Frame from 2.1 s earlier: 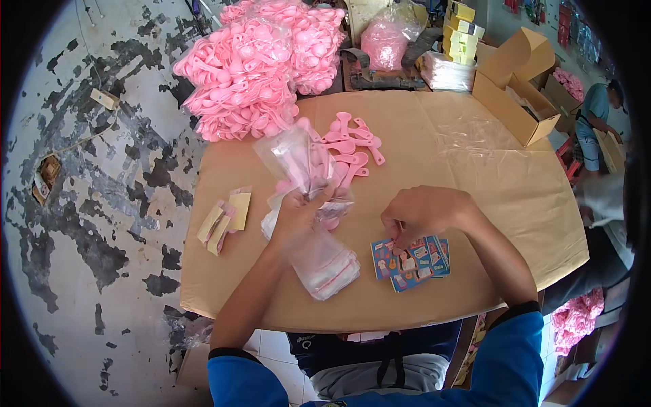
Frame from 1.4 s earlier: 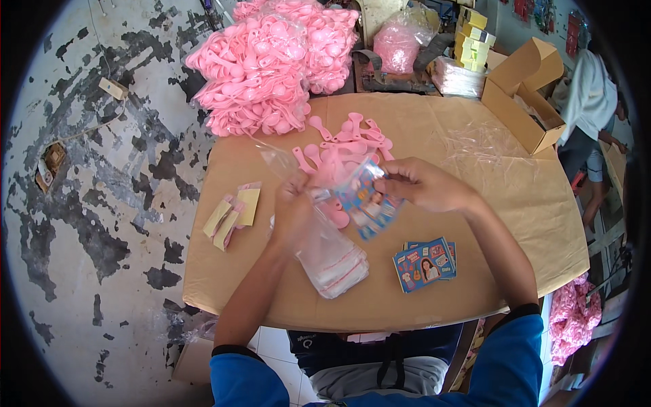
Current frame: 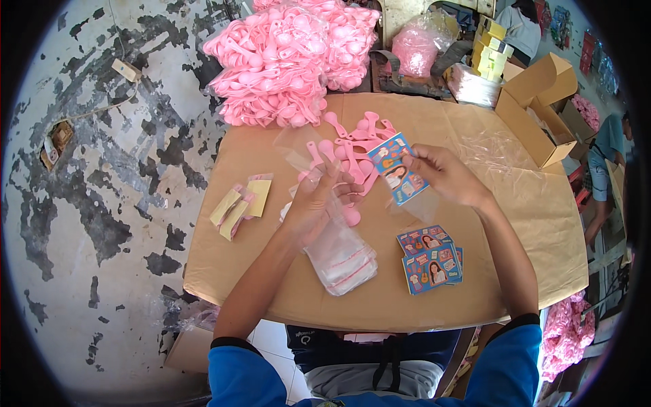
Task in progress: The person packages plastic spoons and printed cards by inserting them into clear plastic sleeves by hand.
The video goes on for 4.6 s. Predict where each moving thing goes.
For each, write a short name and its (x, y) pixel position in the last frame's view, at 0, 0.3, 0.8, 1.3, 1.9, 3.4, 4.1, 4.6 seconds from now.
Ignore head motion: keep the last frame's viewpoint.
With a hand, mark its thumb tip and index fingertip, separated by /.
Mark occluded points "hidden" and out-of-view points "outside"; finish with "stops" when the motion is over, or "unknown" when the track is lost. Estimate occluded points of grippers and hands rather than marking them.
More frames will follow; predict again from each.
blue printed card with yellow back: (399, 169) (393, 157) (378, 177) (367, 194) (339, 186) (306, 175) (387, 169) (390, 218)
clear plastic sleeve: (308, 163) (312, 157) (289, 156) (299, 162) (334, 184) (327, 171) (389, 159) (391, 198)
pink plastic spoon: hidden hidden hidden hidden hidden (354, 167) (390, 151) (397, 191)
left hand: (335, 162)/(344, 165) (336, 163)/(349, 157) (324, 160)/(329, 156) (341, 165)/(343, 154) (355, 181)/(354, 155) (327, 161)/(324, 140) (399, 188)/(397, 152) (379, 163)/(391, 159)
right hand: (406, 156)/(402, 168) (402, 151)/(396, 156) (391, 179)/(386, 175) (378, 195)/(375, 191) (367, 193)/(365, 194) (372, 154)/(363, 156) (405, 111)/(404, 113) (397, 149)/(390, 128)

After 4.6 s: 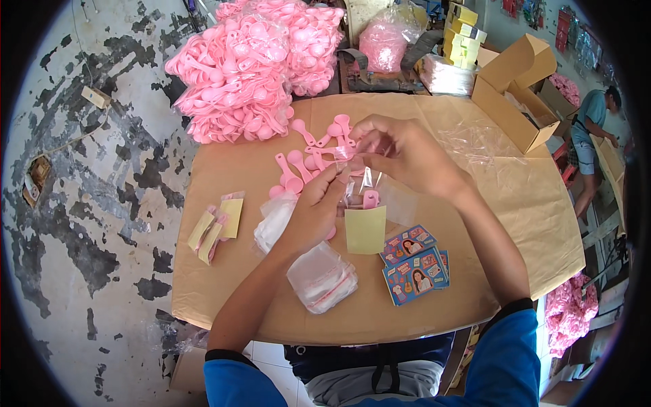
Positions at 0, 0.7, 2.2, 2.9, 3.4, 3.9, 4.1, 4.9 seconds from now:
blue printed card with yellow back: (365, 230) (364, 238) (359, 218) (374, 214) (375, 216) (376, 207) (375, 162) (224, 227)
clear plastic sleeve: (364, 209) (365, 221) (358, 203) (374, 208) (375, 210) (376, 202) (375, 155) (223, 224)
pink plastic spoon: (370, 201) (372, 204) (364, 184) (375, 183) (378, 184) (377, 175) (389, 122) hidden
left hand: (348, 173)/(362, 166) (352, 182)/(361, 172) (339, 163)/(361, 166) (356, 178)/(365, 170) (353, 182)/(353, 187) (368, 194)/(352, 179) (348, 169)/(342, 155) (379, 213)/(386, 207)
right hand: (365, 157)/(356, 135) (364, 174)/(360, 163) (368, 177)/(362, 171) (399, 174)/(384, 175) (402, 179)/(391, 183) (379, 195)/(369, 171) (379, 159)/(372, 143) (266, 257)/(262, 245)

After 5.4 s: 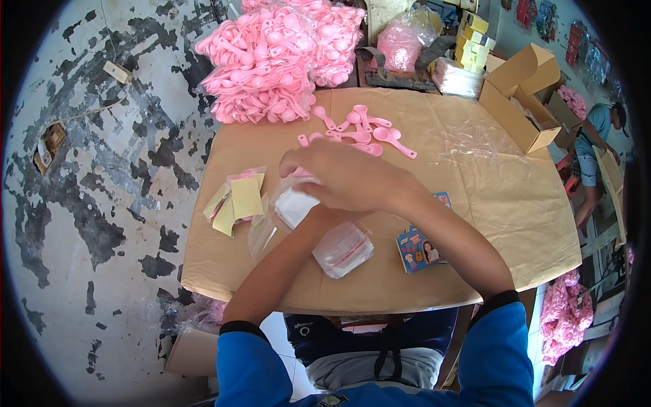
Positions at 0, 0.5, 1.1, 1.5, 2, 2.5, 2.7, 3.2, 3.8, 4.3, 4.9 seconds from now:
blue printed card with yellow back: (440, 201) (440, 201) (440, 201) (440, 201) (440, 201) (437, 207) (437, 210) (397, 164) (386, 157) (374, 154) (294, 132)
clear plastic sleeve: (264, 232) (264, 229) (389, 218) (381, 184) (405, 184) (366, 158) (359, 148) (350, 143) (359, 145) (374, 161) (318, 133)
pink plastic spoon: hidden hidden hidden hidden hidden hidden hidden hidden (386, 116) (386, 116) (374, 119)
left hand: (387, 186)/(392, 180) (393, 176)/(397, 169) (365, 154)/(368, 144) (358, 128)/(390, 146) (400, 168)/(409, 172) (373, 147)/(382, 145) (376, 148)/(376, 143) (370, 143)/(371, 137) (379, 154)/(379, 154) (364, 137)/(374, 124) (328, 124)/(318, 111)
right hand: (307, 183)/(295, 176) (263, 201)/(261, 199) (369, 218)/(359, 206) (391, 143)/(389, 134) (420, 143)/(419, 137) (437, 205)/(434, 187) (437, 206)/(433, 192) (401, 166)/(396, 163) (399, 172)/(394, 173) (394, 165)/(389, 172) (386, 113)/(386, 109)

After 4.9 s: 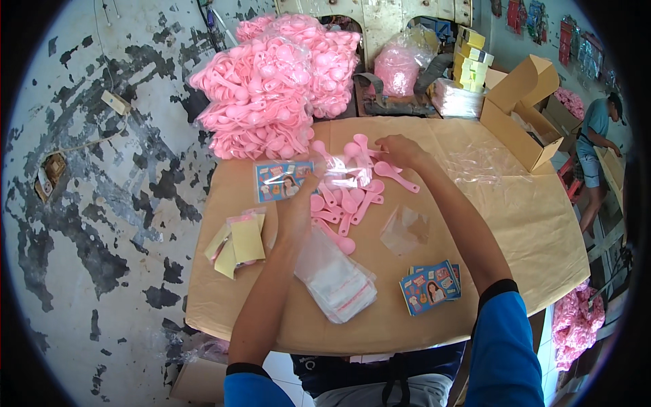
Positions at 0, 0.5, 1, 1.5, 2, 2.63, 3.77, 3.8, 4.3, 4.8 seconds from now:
blue printed card with yellow back: (284, 181) (272, 179) (307, 189) (316, 190) (347, 181) (391, 228) (387, 259) (387, 258) (386, 246) (392, 240)
clear plastic sleeve: (310, 177) (298, 175) (334, 189) (340, 188) (363, 180) (389, 215) (390, 243) (389, 242) (387, 227) (390, 224)
pink plastic spoon: (368, 152) (389, 164) (370, 191) (362, 185) (370, 187) (377, 220) (386, 233) (384, 232) (378, 219) (382, 211)
left hand: (320, 167)/(309, 152) (308, 163)/(300, 145) (337, 175)/(335, 162) (350, 184)/(346, 164) (346, 183)/(348, 160) (399, 233)/(401, 206) (380, 215)/(388, 199) (378, 214)/(386, 197) (376, 202)/(377, 188) (374, 199)/(381, 193)
right hand: (380, 144)/(380, 139) (415, 161)/(404, 157) (389, 196)/(379, 177) (395, 178)/(391, 184) (418, 165)/(410, 164) (406, 160)/(401, 156) (399, 196)/(401, 187) (400, 191)/(402, 182) (468, 151)/(467, 142) (395, 219)/(391, 211)

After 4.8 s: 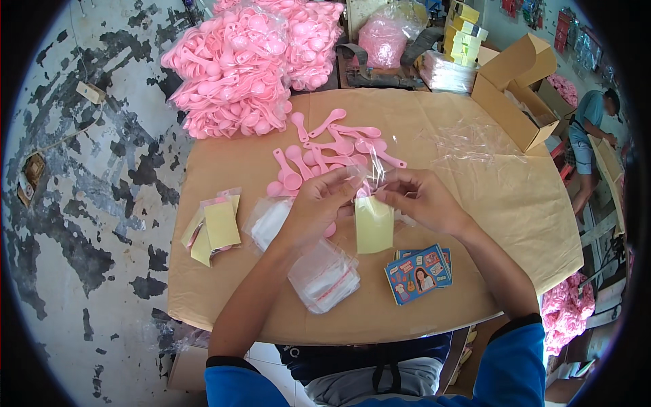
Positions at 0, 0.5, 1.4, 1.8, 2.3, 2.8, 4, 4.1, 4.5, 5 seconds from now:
blue printed card with yellow back: (374, 224) (380, 218) (377, 225) (373, 233) (302, 194) (202, 232) (202, 238) stops
blue printed card with yellow back: (417, 274) (417, 274) (417, 274) (417, 274) (417, 274) (417, 274) (410, 267) (402, 255) (401, 202) (372, 186)
clear plastic sleeve: (372, 206) (380, 202) (377, 218) (374, 225) (304, 187) (205, 227) (203, 235) stops
clear plastic sleeve: (397, 212) (397, 212) (397, 212) (397, 212) (397, 212) (386, 212) (305, 186) (312, 190) (324, 198) (297, 180)
left hand: (354, 177)/(363, 170) (356, 178)/(367, 171) (351, 184)/(362, 177) (352, 190)/(359, 188) (300, 179)/(299, 151) (205, 204)/(207, 192) (316, 161)/(333, 171) (313, 162)/(332, 166) (315, 163)/(330, 158) (308, 163)/(309, 153)
right hand: (379, 198)/(375, 190) (380, 186)/(371, 173) (399, 185)/(385, 178) (404, 194)/(391, 198) (379, 199)/(379, 175) (398, 202)/(396, 184) (416, 255)/(422, 240) (415, 246)/(422, 235) (411, 202)/(412, 203) (386, 185)/(381, 189)

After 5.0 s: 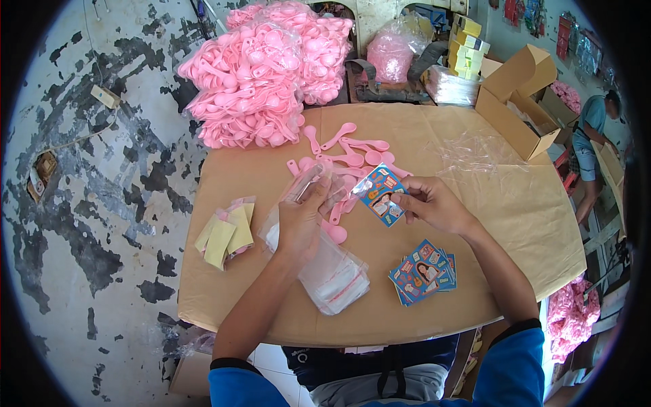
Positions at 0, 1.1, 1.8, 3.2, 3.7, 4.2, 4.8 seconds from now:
blue printed card with yellow back: (382, 194) (380, 195) (385, 188) (359, 208) (348, 211) (292, 189) (277, 181)
clear plastic sleeve: (317, 186) (320, 183) (340, 182) (347, 198) (354, 206) (319, 185) (305, 178)
pink plastic spoon: (389, 165) (389, 165) (389, 165) (389, 165) (389, 165) (389, 165) (376, 152)
left hand: (323, 173)/(324, 164) (331, 177)/(328, 162) (348, 191)/(362, 173) (351, 190)/(357, 164) (360, 204)/(367, 179) (327, 185)/(315, 164) (307, 171)/(297, 148)
right hand: (395, 194)/(391, 198) (390, 195)/(386, 200) (405, 194)/(407, 192) (378, 209)/(372, 201) (375, 209)/(365, 208) (393, 148)/(384, 169) (384, 158)/(385, 154)

